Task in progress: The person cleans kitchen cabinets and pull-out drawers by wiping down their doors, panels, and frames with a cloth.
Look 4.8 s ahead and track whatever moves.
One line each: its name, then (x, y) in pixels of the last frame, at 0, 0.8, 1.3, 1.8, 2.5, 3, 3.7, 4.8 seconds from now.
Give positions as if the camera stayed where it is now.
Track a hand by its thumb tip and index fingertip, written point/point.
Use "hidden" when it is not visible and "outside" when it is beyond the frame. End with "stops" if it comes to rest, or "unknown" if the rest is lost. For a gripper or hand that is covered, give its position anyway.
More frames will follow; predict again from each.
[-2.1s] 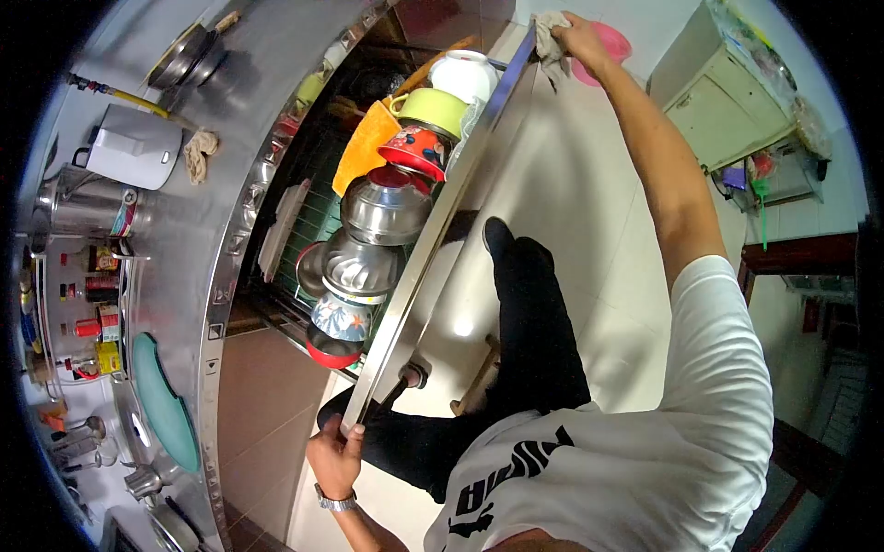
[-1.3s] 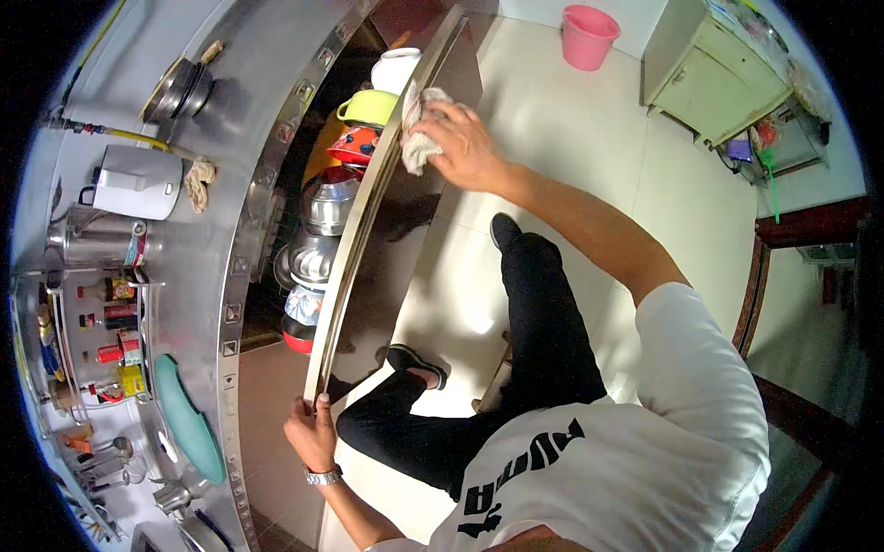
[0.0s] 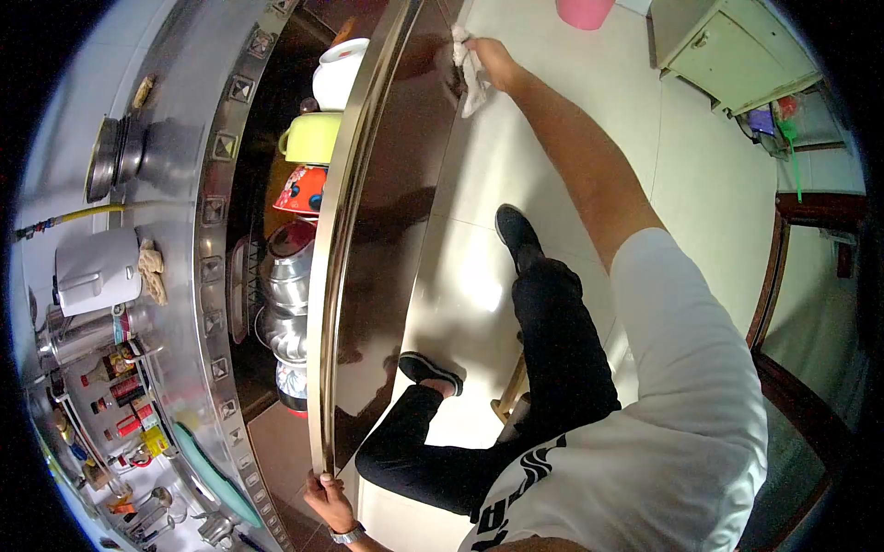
off-white cleaning cloth: (468, 72) (470, 99) (424, 271) (447, 193) (396, 402) (349, 463) (296, 470) (346, 433)
left hand: (323, 473)/(330, 477) (320, 472)/(327, 475) (323, 470)/(322, 471) (322, 471)/(321, 474) (314, 475)/(313, 471) (350, 493)/(368, 463) (297, 480)/(311, 463) (340, 429)/(361, 424)
right hand: (464, 40)/(455, 43) (463, 96)/(452, 95) (422, 264)/(412, 263) (442, 189)/(426, 195) (392, 375)/(379, 386) (374, 485)/(368, 474) (284, 470)/(273, 452) (287, 476)/(270, 453)

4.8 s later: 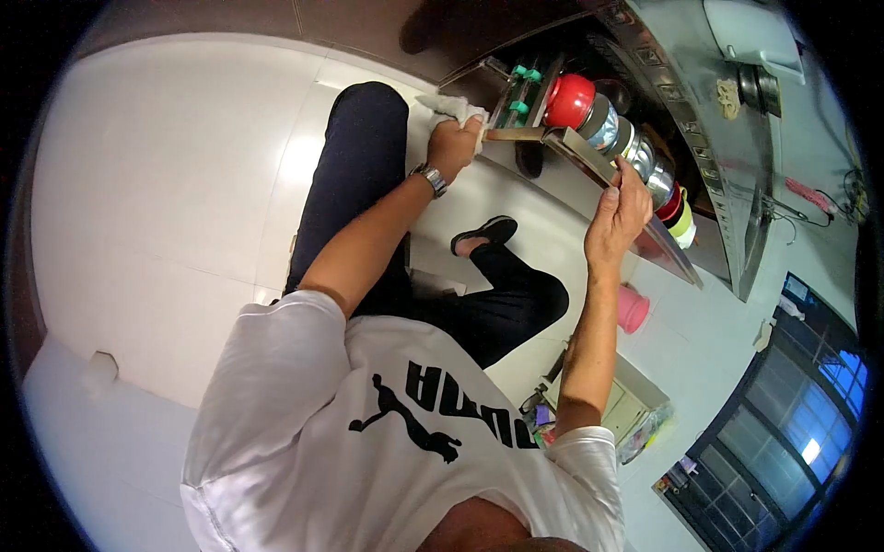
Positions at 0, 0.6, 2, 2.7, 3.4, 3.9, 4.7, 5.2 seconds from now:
off-white cleaning cloth: (457, 113) (475, 117) (489, 116) (551, 167) (559, 230) (611, 225) (632, 214) (605, 202)
left hand: (479, 119)/(474, 145) (498, 118)/(489, 142) (504, 123)/(494, 147) (559, 159)/(547, 186) (557, 261)/(533, 244) (622, 196)/(616, 159) (601, 166)/(568, 130) (601, 166)/(568, 130)
right hand: (615, 187)/(622, 159) (614, 183)/(625, 158) (644, 229)/(657, 207) (569, 286)/(567, 280) (560, 247)/(551, 238) (630, 232)/(627, 221) (615, 211)/(628, 200) (612, 202)/(625, 190)

